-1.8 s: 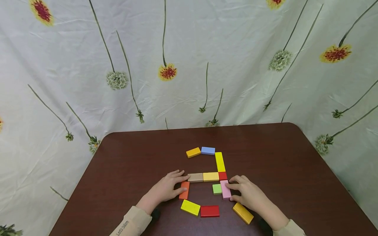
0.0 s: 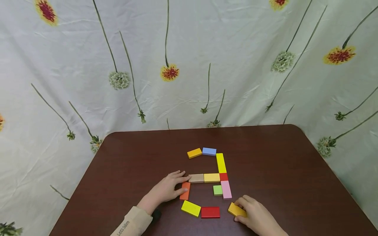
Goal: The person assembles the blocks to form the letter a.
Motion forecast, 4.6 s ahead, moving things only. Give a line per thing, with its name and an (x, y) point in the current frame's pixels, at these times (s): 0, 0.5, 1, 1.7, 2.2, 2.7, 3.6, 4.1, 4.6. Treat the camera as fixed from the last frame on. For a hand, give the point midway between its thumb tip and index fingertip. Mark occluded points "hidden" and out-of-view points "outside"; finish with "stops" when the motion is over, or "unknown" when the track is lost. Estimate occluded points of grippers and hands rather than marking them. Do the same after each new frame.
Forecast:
green square block: (217, 190) (217, 190) (217, 190) (217, 190) (217, 190) (217, 195) (220, 203) stops
right hand: (227, 214) (224, 211) (222, 210) (216, 189) (210, 189) (208, 196) (211, 202) stops

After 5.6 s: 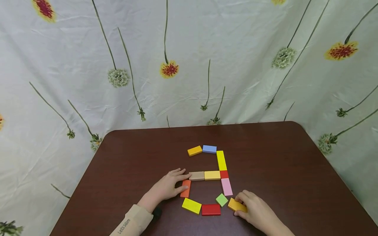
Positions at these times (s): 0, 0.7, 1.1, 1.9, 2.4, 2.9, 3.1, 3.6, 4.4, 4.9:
right hand: (227, 209) (227, 207) (227, 206) (219, 174) (216, 173) stops

